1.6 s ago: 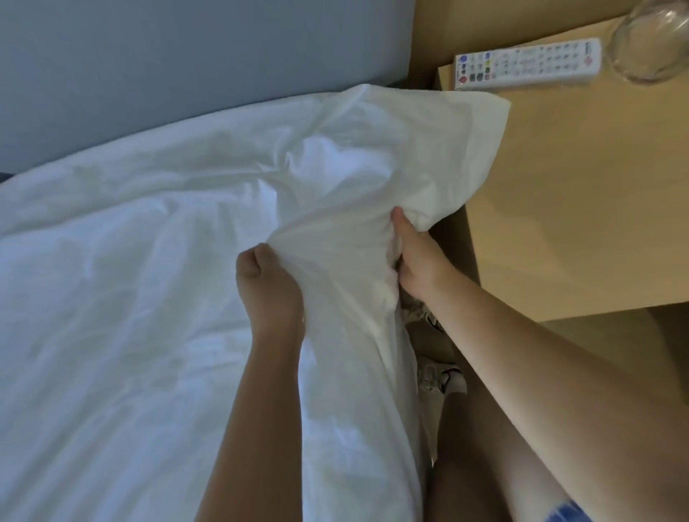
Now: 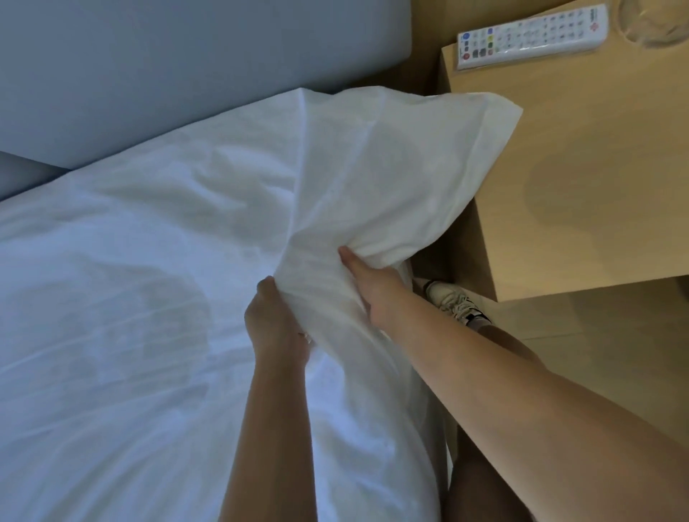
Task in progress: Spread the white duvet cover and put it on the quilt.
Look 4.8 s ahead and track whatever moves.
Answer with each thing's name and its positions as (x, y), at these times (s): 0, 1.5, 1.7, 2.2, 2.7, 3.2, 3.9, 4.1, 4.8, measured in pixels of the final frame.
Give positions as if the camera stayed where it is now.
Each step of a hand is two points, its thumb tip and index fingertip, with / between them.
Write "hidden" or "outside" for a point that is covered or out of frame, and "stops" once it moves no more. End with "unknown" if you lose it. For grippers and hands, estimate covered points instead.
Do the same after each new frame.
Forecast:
white duvet cover with quilt inside: (210, 296) (337, 376) (345, 417) (327, 434) (317, 460) (332, 463) (358, 491) outside outside
left hand: (279, 285)/(285, 295) (461, 439)/(460, 453) (450, 447)/(467, 471) (462, 482)/(462, 464) (405, 504)/outside outside/(476, 504) outside outside outside
right hand: (332, 236)/(345, 263) (479, 355)/(473, 349) (490, 335)/(488, 331) (519, 346)/(527, 349) (488, 427)/(455, 421) (528, 449)/(542, 445) (505, 498)/(509, 472) outside/(508, 505) outside

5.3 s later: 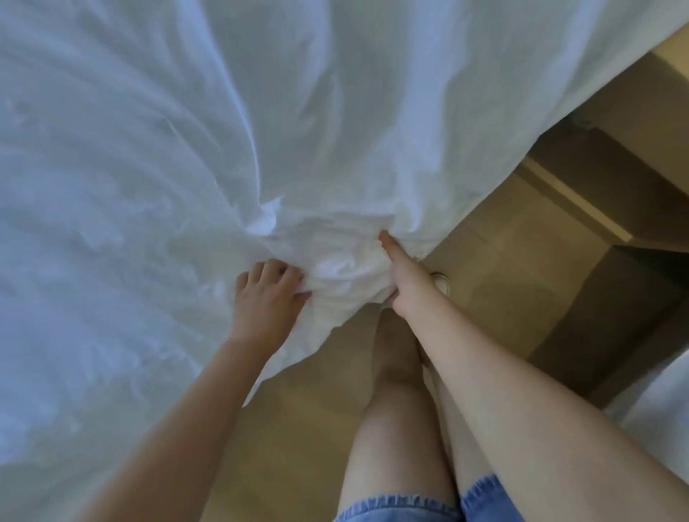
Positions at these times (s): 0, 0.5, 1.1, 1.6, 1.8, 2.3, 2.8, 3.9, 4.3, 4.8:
white duvet cover with quilt inside: (237, 172) (171, 216) (95, 218) (134, 243) (135, 257) (89, 288) (102, 308) (5, 479) outside (4, 443)
left hand: (306, 297)/(293, 286) (273, 305)/(264, 342) (163, 265)/(146, 300) (239, 396)/(237, 354) (204, 388)/(201, 398) (127, 383)/(114, 391) (169, 430)/(154, 414) (111, 495)/outside (52, 488)/(36, 503) outside/(77, 513)
right hand: (372, 225)/(379, 243) (377, 254)/(379, 261) (221, 290)/(258, 271) (304, 369)/(290, 379) (288, 385)/(271, 407) (198, 395)/(220, 377) (265, 396)/(263, 401) (161, 503)/(179, 473) (128, 471)/(146, 459) (135, 495)/(155, 477)

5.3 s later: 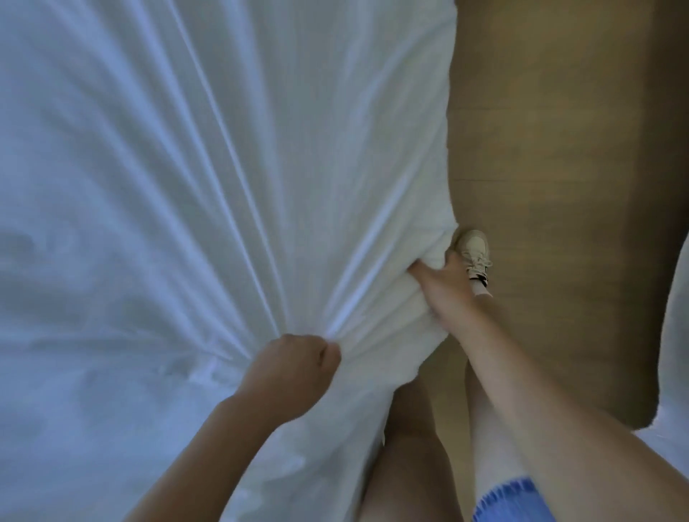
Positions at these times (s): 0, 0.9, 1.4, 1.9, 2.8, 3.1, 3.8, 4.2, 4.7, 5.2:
white duvet cover with quilt inside: (210, 231) (243, 322) (203, 419) (146, 471) (191, 483) (227, 408) (229, 412) (245, 365) (263, 398) (249, 466)
left hand: (336, 327)/(311, 364) (333, 395)/(319, 374) (288, 411)/(288, 416) (130, 446)/(125, 481) (307, 480)/outside (333, 432)/(320, 427) (353, 453)/(359, 437) (350, 417)/(339, 389) (354, 451)/(341, 435) (315, 519)/(310, 517)
right hand: (397, 250)/(413, 247) (361, 402)/(360, 367) (364, 420)/(360, 406) (279, 490)/(280, 471) (392, 465)/(398, 468) (385, 415)/(396, 413) (369, 386)/(365, 372) (421, 352)/(428, 345) (403, 370)/(397, 369) (395, 463)/(408, 452)

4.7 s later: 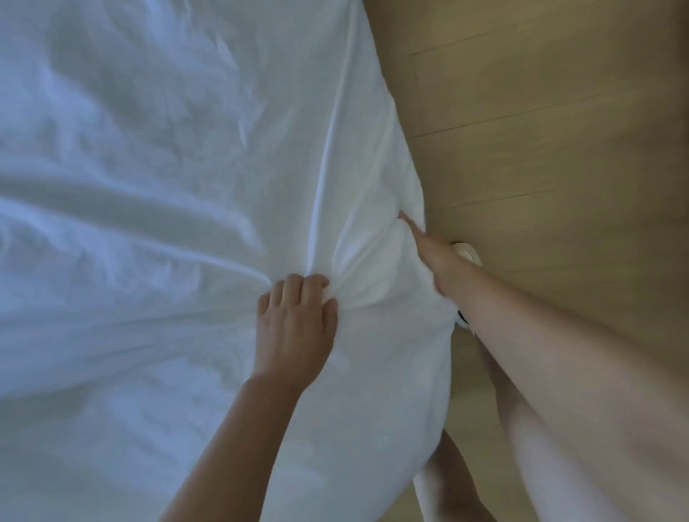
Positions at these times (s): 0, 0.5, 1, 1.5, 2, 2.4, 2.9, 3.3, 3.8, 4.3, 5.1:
white duvet cover with quilt inside: (210, 253) (195, 321) (189, 356) (216, 341) (255, 374) (242, 375) (241, 466) (261, 476) (211, 432) (110, 487) (15, 476)
left hand: (330, 297)/(316, 288) (294, 384)/(293, 390) (310, 434)/(295, 454) (341, 434)/(339, 433) (395, 466)/(366, 432) (354, 496)/(340, 459) outside outside outside/(273, 513) outside outside
right hand: (389, 211)/(391, 232) (387, 302)/(411, 305) (358, 384)/(360, 357) (386, 413)/(380, 386) (432, 432)/(430, 433) (420, 457)/(423, 440) (440, 484)/(449, 488) outside (407, 490)/(414, 465) outside outside

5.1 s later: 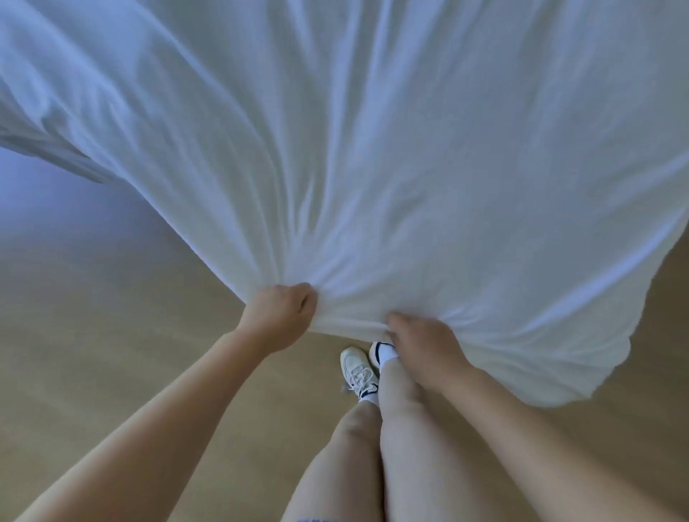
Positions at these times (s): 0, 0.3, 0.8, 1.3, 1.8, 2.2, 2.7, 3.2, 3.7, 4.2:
white duvet cover with quilt inside: (388, 156) (359, 106) (221, 103) (261, 43) stops
left hand: (309, 287)/(294, 307) (208, 191)/(214, 215) (154, 244)/(146, 242) (8, 265)/(12, 271) outside outside outside outside outside outside
right hand: (394, 323)/(394, 324) (354, 263)/(353, 250) (222, 265)/(217, 202) (84, 266)/(106, 261) outside outside outside outside outside outside

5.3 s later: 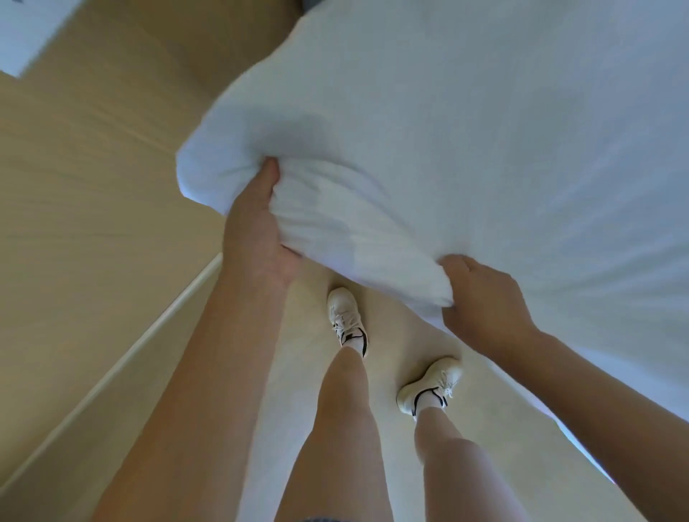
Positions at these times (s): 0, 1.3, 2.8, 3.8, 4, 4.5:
white duvet cover with quilt inside: (474, 172) (579, 82) (612, 288) outside outside outside
left hand: (284, 161)/(309, 162) (346, 66)/(303, 47) (506, 333)/(502, 332) (545, 413)/(532, 406) (565, 447)/(582, 450) (618, 496)/(595, 468)
right hand: (456, 301)/(443, 266) (389, 108)/(397, 71) (630, 425)/(601, 433) outside outside outside

